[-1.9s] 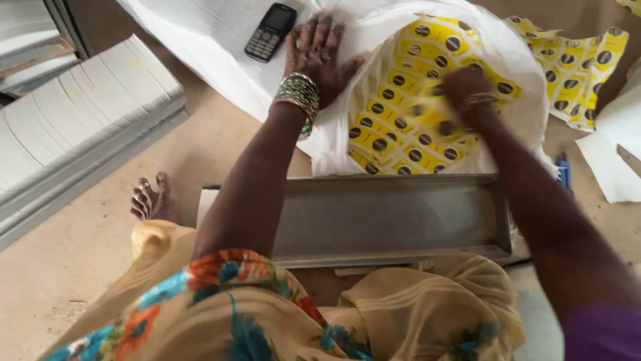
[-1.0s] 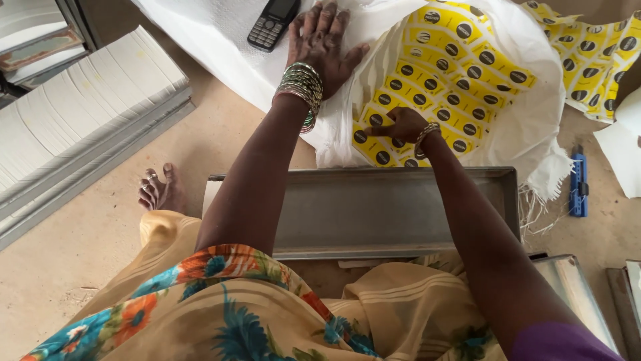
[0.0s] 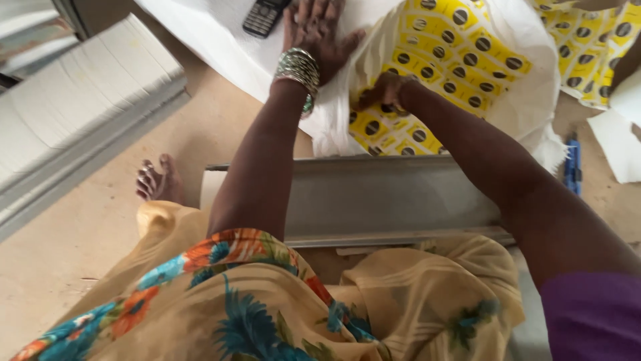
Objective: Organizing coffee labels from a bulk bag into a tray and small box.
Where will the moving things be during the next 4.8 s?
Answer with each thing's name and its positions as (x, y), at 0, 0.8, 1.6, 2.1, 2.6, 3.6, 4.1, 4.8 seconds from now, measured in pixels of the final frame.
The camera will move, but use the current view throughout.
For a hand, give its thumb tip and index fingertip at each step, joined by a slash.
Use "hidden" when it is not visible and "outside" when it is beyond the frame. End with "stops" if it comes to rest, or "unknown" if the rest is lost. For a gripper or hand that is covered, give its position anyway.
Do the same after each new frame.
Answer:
stack of yellow coffee labels: (375, 112) (444, 183) (356, 125) (453, 146) (341, 143) (331, 198) (343, 188) (341, 191)
left hand: (361, 35)/outside (379, 138)/(378, 124) (360, 139)/(370, 134) (328, 129)/(331, 140) (341, 131)/(348, 127) (312, 205)/(322, 177) (318, 208)/(323, 178) (326, 192)/(326, 173)
right hand: (355, 109)/(368, 104) (457, 173)/(446, 171) (366, 164)/(387, 144) (472, 133)/(456, 125) (352, 156)/(363, 118) (353, 208)/(346, 184) (357, 199)/(360, 183) (343, 204)/(348, 179)

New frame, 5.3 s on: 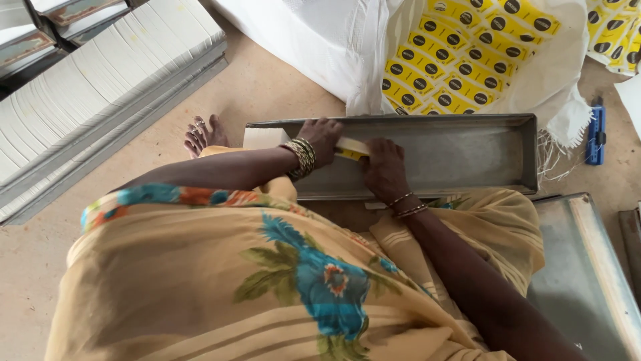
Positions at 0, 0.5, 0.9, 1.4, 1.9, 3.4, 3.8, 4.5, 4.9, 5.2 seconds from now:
stack of yellow coffee labels: (351, 149) (365, 136) (351, 146) (338, 160) (290, 172) (298, 174) (301, 173) hidden hidden hidden
left hand: (335, 150)/(339, 133) (345, 135)/(347, 122) (326, 150)/(331, 136) (315, 143)/(318, 143) (267, 125)/(277, 113) (285, 187)/(290, 136) (289, 190)/(291, 134) (401, 3)/outside (399, 4)/outside (396, 3)/outside
right hand: (362, 160)/(366, 143) (378, 149)/(386, 132) (368, 154)/(368, 133) (349, 176)/(353, 156) (286, 194)/(302, 184) (295, 205)/(307, 176) (294, 207)/(305, 176) (421, 63)/(439, 42) (412, 39)/(439, 30) (435, 33)/(450, 28)

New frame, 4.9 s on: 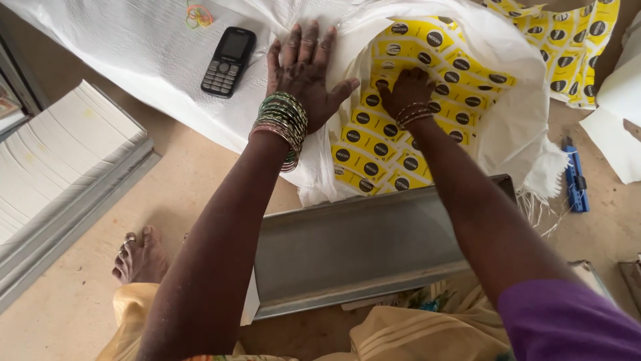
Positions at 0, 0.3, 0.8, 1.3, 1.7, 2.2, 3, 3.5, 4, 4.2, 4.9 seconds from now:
small bunch of yellow coffee labels: hidden hidden hidden hidden hidden hidden hidden hidden (405, 103) (382, 97) (388, 98)
right hand: (377, 88)/(404, 75) (401, 80)/(416, 72) (385, 81)/(407, 84) (388, 83)/(415, 76) (390, 89)/(418, 73) (387, 82)/(406, 82) (378, 72)/(395, 80) (387, 48)/(405, 56) (403, 90)/(417, 105) (381, 90)/(388, 93) (373, 103)/(379, 86)

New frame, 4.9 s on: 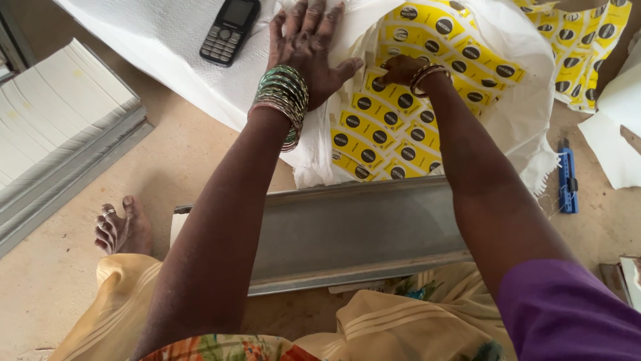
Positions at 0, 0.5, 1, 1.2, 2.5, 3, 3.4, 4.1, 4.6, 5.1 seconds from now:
small bunch of yellow coffee labels: (393, 84) (405, 84) (416, 110) (423, 114) (445, 97) (447, 94) (434, 110) (443, 112) (442, 134) hidden
right hand: (377, 87)/(384, 71) (386, 76)/(399, 64) (420, 116)/(427, 101) (421, 113)/(430, 105) (437, 108)/(443, 96) (448, 116)/(458, 103) (431, 117)/(442, 105) (445, 115)/(451, 109) (421, 96)/(426, 93) (375, 98)/(397, 81)

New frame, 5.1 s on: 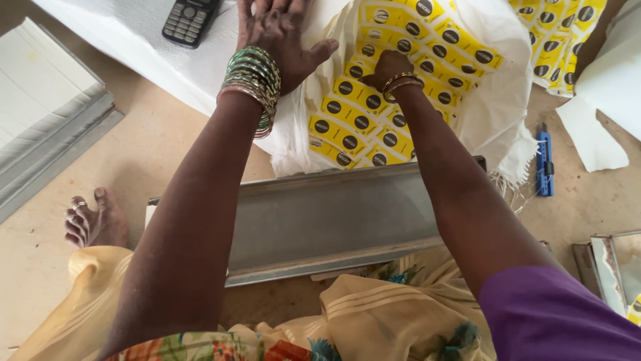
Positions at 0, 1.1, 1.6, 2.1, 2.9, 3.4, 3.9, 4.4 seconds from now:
stack of yellow coffee labels: hidden (407, 40) (368, 104) (368, 85) (374, 91) (378, 96) (440, 71) (366, 95)
right hand: (360, 82)/(383, 65) (401, 39)/(419, 33) (350, 100)/(369, 77) (348, 78)/(365, 85) (355, 67)/(368, 70) (360, 94)/(373, 82) (432, 60)/(438, 57) (352, 104)/(362, 83)

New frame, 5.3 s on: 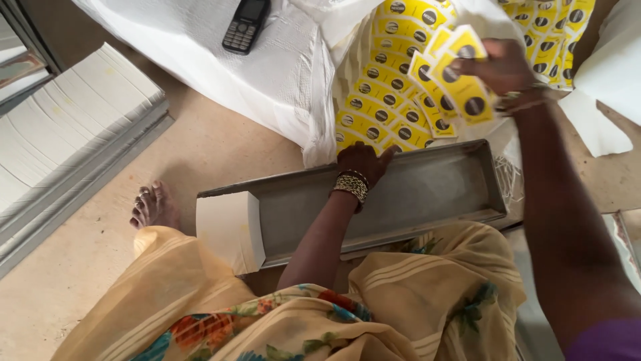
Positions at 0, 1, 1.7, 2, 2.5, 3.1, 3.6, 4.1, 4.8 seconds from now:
small bunch of yellow coffee labels: (436, 114) (436, 114) (436, 114) (438, 112) (443, 85) hidden hidden hidden hidden
stack of yellow coffee labels: (453, 76) (491, 154) (418, 148) (374, 155) (368, 166) (385, 151) (365, 164) (365, 179) (359, 179)
left hand: (395, 147)/(367, 159) (458, 141)/(465, 151) (391, 141)/(414, 133) (366, 148)/(370, 146) (363, 157)/(365, 157) (373, 153)/(375, 147) (368, 171)/(368, 154) (349, 202)/(349, 177) (345, 188)/(347, 171)
right hand: (454, 63)/(456, 56) (531, 146)/(513, 141) (429, 138)/(443, 136) (432, 102)/(455, 94) (433, 104)/(438, 97) (387, 173)/(397, 140) (373, 175)/(374, 157) (381, 187)/(375, 167) (371, 188)/(364, 169)

